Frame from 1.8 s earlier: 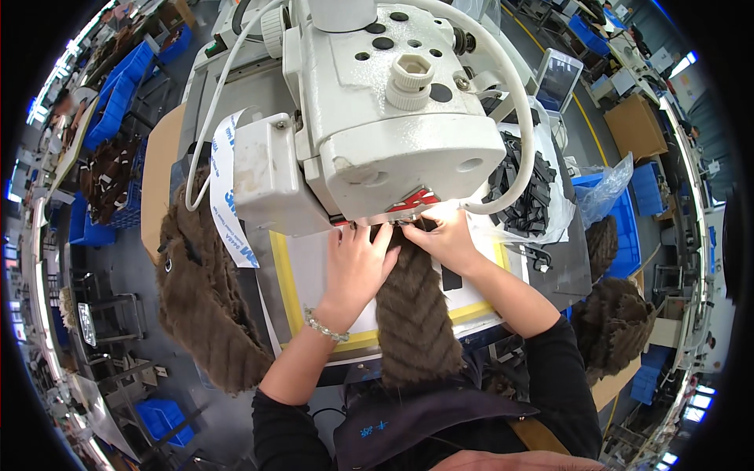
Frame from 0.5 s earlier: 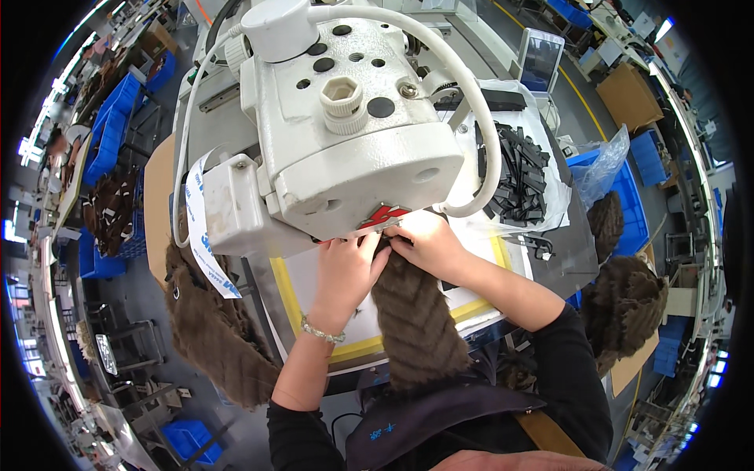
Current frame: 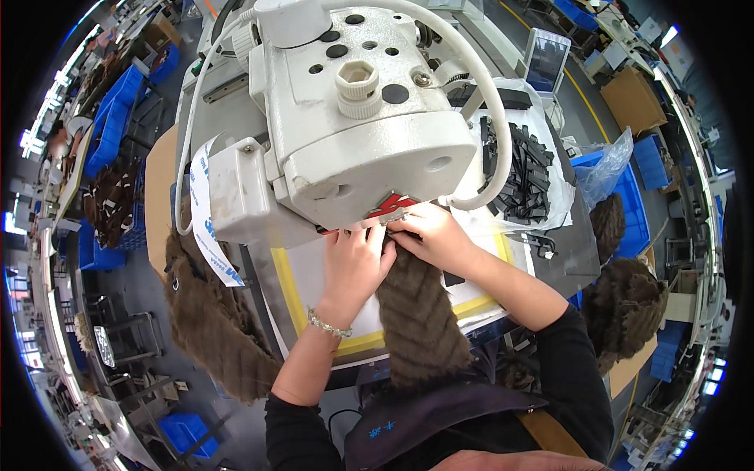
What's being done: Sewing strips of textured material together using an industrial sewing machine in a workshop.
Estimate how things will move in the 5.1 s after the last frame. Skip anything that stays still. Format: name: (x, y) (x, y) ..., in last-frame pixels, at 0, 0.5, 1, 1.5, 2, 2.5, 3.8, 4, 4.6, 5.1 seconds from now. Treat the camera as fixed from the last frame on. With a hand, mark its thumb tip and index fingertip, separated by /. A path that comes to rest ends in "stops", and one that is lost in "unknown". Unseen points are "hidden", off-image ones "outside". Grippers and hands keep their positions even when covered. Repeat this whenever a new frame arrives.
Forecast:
right hand: (397, 239)/(393, 226) (398, 238)/(396, 224) (400, 230)/(400, 225) (396, 225)/(397, 218) (399, 224)/(401, 218) (413, 256)/(397, 225) (414, 219)/(401, 213) stops

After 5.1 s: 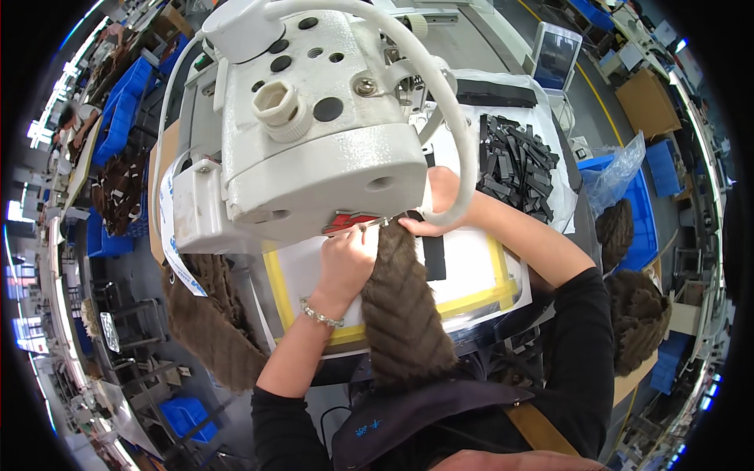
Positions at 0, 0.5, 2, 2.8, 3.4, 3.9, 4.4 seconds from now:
brown fur strip with black strap and metal ring: (402, 311) (403, 312) (404, 314) (396, 356) (405, 367) (406, 369) (406, 363)
left hand: (366, 238)/(367, 229) (369, 249)/(377, 222) (392, 322)/(398, 322) (401, 354)/(371, 297) (390, 337)/(370, 295) (380, 331)/(393, 309) (378, 320)/(368, 291)
right hand: (402, 219)/(397, 211) (405, 226)/(405, 219) (451, 348)/(453, 342) (406, 342)/(404, 318) (399, 333)/(402, 329) (399, 332)/(403, 329) (388, 332)/(401, 332)

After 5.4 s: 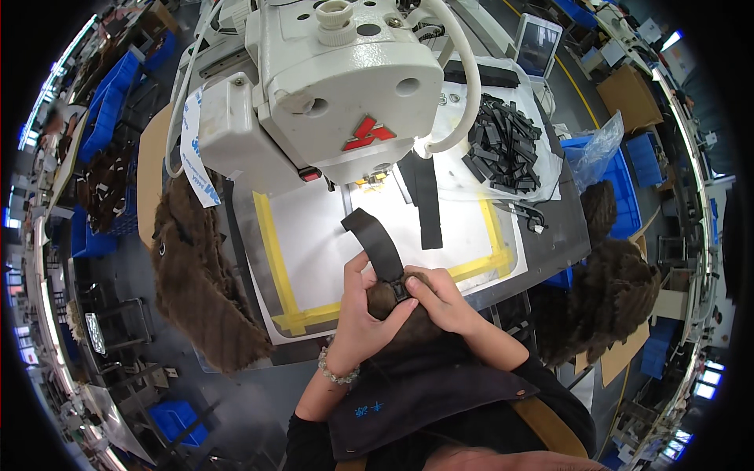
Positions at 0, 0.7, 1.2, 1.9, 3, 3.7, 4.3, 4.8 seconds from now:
brown fur strip with black strap and metal ring: (410, 327) (409, 331) (408, 329) (396, 322) (386, 327) (635, 295) (623, 284) (623, 284)
left hand: (412, 300)/(373, 248) (421, 307)/(381, 252) (415, 298)/(381, 249) (364, 265)/(373, 265) (371, 265)/(362, 271) (408, 275)/(408, 224) (388, 283)/(384, 224) (410, 265)/(429, 235)
right hand: (403, 280)/(403, 291) (413, 274)/(406, 284) (412, 283)/(410, 282) (394, 298)/(402, 284) (398, 322)/(409, 304) (676, 304)/(681, 279) (673, 292)/(692, 286) (570, 244)/(582, 219)

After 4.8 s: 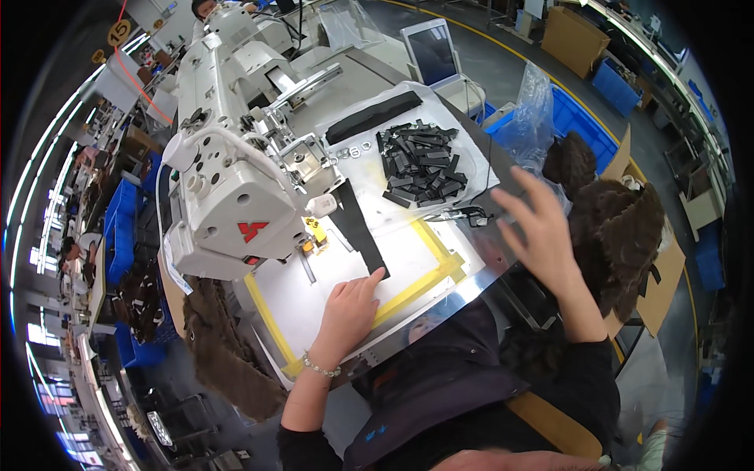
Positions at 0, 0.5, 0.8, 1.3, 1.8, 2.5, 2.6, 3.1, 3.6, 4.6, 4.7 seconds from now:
left hand: (375, 299)/(377, 269) (384, 281)/(396, 260) (387, 276)/(395, 265) (387, 279)/(398, 265) (367, 263)/(356, 255) (373, 260)/(353, 247) (373, 260)/(354, 247) (373, 260)/(358, 248) (375, 262)/(359, 249) (366, 266)/(364, 264) (368, 270)/(367, 267)
right hand: (511, 221)/(504, 193) (418, 277)/(405, 254) (422, 278)/(409, 254) (420, 259)/(405, 254) (394, 250)/(382, 245) (389, 250)/(386, 245) (390, 252)/(387, 248) (391, 254)/(387, 251) (392, 256)/(387, 252) (385, 244)/(360, 240) (388, 244)/(361, 241)

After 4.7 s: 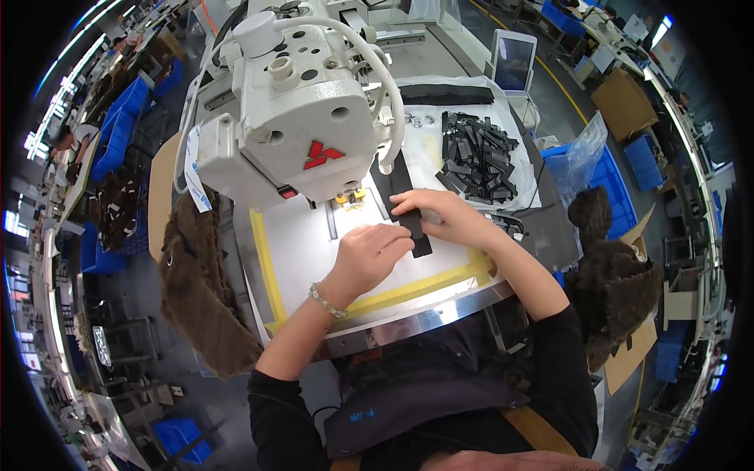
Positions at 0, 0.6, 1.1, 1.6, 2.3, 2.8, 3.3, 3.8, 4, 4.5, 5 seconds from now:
black fabric strap: (399, 194) (400, 223) (393, 221) (384, 226) (377, 227) (368, 227) (363, 221) (360, 213) (360, 215) (355, 210) (357, 206)
left hand: (402, 245)/(403, 242) (393, 292)/(399, 290) (384, 287)/(391, 284) (388, 294)/(394, 289) (385, 287)/(393, 278) (384, 287)/(393, 281) (377, 274)/(384, 264) (381, 263)/(378, 237) (385, 268)/(378, 237) (390, 264)/(373, 226) (390, 261)/(374, 220)
right hand: (424, 224)/(400, 212) (422, 175)/(407, 162) (415, 263)/(391, 242) (399, 242)/(379, 233) (402, 234)/(379, 228) (391, 246)/(375, 235) (384, 245)/(373, 217) (390, 236)/(381, 220) (392, 233)/(383, 215) unknown

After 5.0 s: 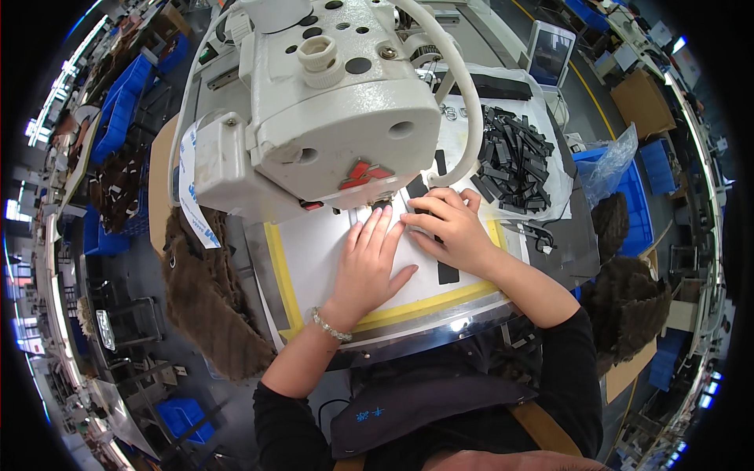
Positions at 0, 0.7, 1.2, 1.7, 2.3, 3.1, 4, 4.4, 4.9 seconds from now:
black fabric strap: (381, 205) (415, 188) stops
brown fur strip: (610, 221) (610, 221) (610, 221) (610, 221) (610, 221) (610, 221) (610, 221) (618, 218) (653, 202)
left hand: (414, 266)/(398, 221) (415, 265)/(397, 220) (415, 263)/(396, 219) (415, 263)/(398, 219) (416, 264)/(400, 221) (416, 284)/(417, 264) (397, 273)/(410, 262) (399, 271)/(417, 264) (419, 294)/(432, 287)

